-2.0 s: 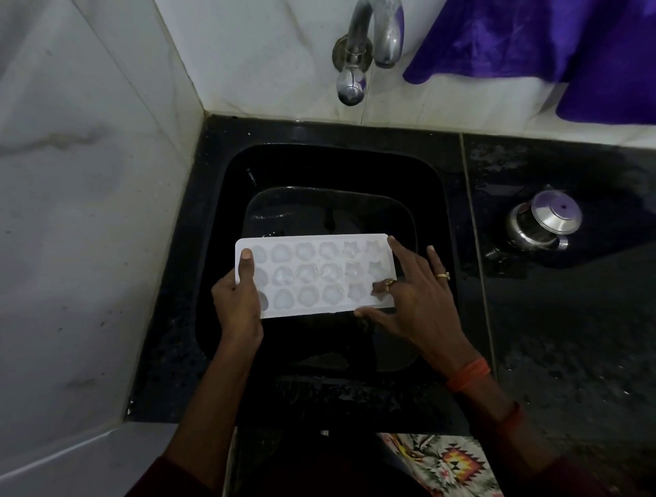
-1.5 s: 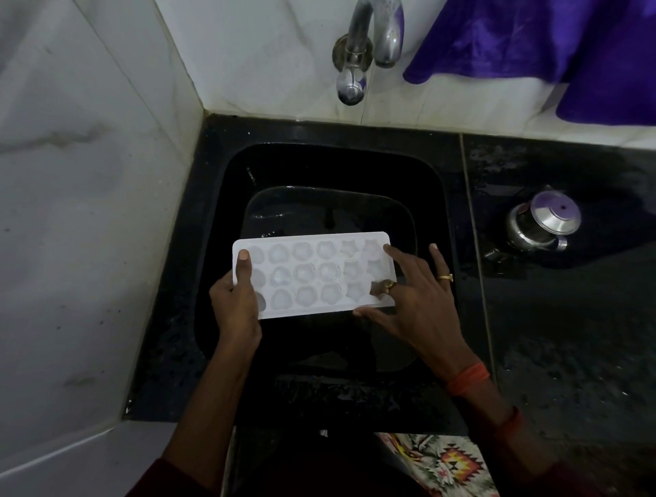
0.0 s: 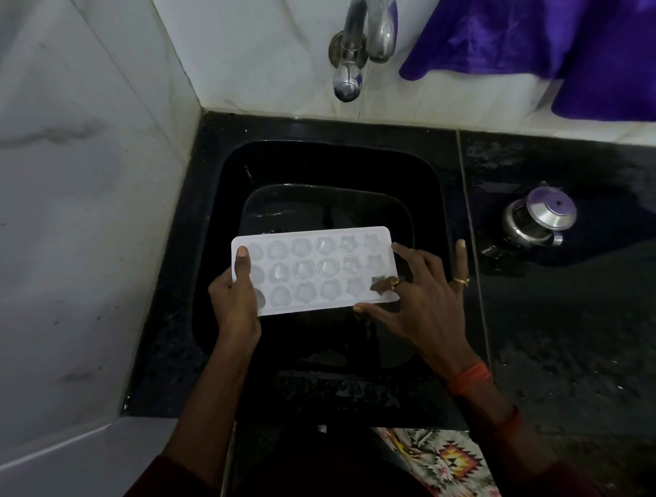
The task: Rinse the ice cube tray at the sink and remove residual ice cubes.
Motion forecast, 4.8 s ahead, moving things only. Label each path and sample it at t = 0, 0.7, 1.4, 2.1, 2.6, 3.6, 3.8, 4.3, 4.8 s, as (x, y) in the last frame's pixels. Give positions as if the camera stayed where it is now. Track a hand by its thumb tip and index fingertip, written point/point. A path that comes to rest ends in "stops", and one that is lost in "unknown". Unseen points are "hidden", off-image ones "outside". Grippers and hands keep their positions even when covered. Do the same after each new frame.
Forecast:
right hand: (357, 303)/(380, 286) (358, 300)/(383, 278) (342, 311)/(358, 293) (350, 304)/(361, 291) (349, 304)/(361, 291) (355, 308)/(365, 294) (354, 312)/(359, 294) stops

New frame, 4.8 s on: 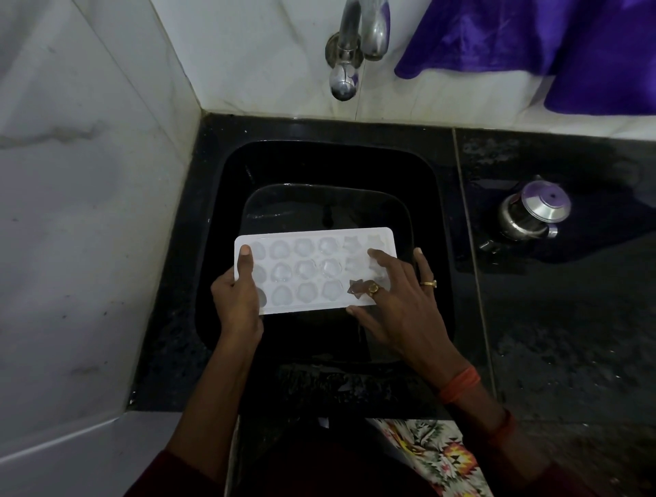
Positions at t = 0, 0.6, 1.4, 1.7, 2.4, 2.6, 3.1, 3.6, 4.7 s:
right hand: (352, 306)/(359, 287) (352, 309)/(357, 287) (353, 312)/(360, 291) (354, 312)/(361, 294) (341, 286)/(354, 266) (346, 282)/(357, 264) (343, 280)/(358, 264) (342, 282)/(358, 266) (344, 287)/(360, 273)

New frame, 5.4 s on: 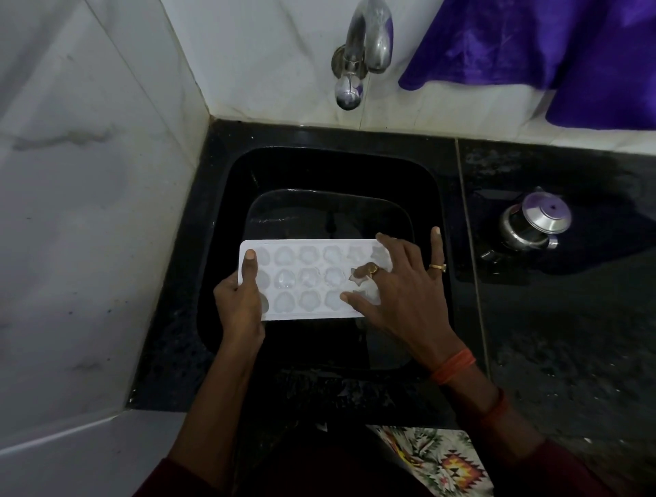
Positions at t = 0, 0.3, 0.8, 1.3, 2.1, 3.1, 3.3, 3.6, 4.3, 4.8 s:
left hand: (252, 250)/(262, 274) (249, 251)/(260, 275) (252, 246)/(265, 267) stops
right hand: (345, 293)/(363, 279) (338, 304)/(356, 280) (339, 301)/(355, 280) (340, 303)/(358, 279) (342, 267)/(359, 261) (340, 265)/(358, 258) (340, 271)/(359, 262) (337, 264)/(356, 255) (335, 265)/(352, 257) (338, 268)/(359, 258)

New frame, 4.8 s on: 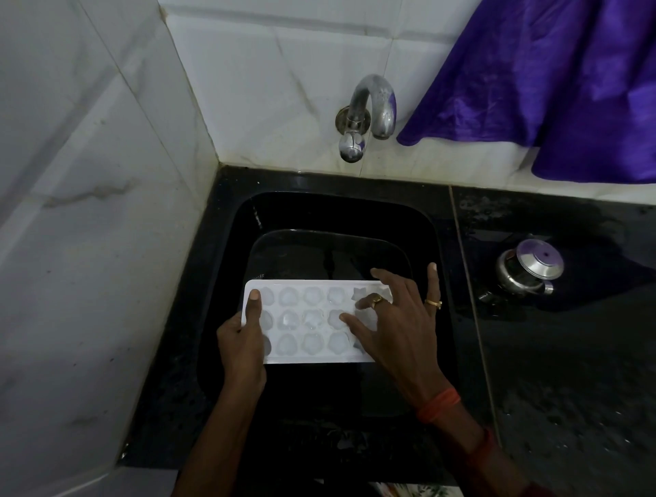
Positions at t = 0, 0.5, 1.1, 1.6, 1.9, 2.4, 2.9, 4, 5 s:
right hand: (344, 314)/(364, 304) (331, 316)/(341, 305) (334, 317)/(345, 309) (334, 319)/(341, 309) (335, 319)/(343, 308) (334, 319)/(344, 307) (333, 323)/(343, 313) (341, 325)/(353, 314) (348, 328)/(347, 332)

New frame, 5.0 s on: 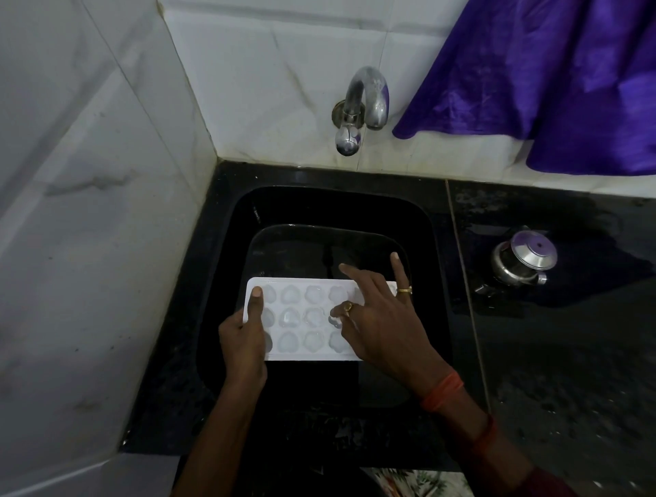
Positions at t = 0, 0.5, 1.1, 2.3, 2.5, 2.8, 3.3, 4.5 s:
right hand: (343, 317)/(342, 321) (354, 322)/(347, 326) (353, 331)/(343, 325) (363, 328)/(350, 327) (363, 322)/(356, 324) (363, 320)/(352, 316) (351, 334)/(342, 334) (343, 352)/(343, 352)

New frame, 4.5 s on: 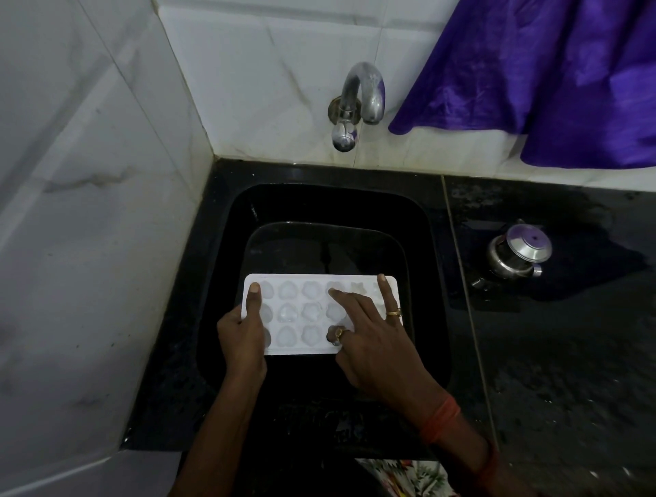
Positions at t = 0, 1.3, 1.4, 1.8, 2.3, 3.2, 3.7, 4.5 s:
right hand: (343, 345)/(343, 345) (359, 345)/(354, 346) (361, 342)/(356, 343) (347, 338)/(346, 334) (334, 346)/(330, 340) (299, 347)/(320, 335) (298, 346)/(318, 333) (303, 336)/(317, 329)

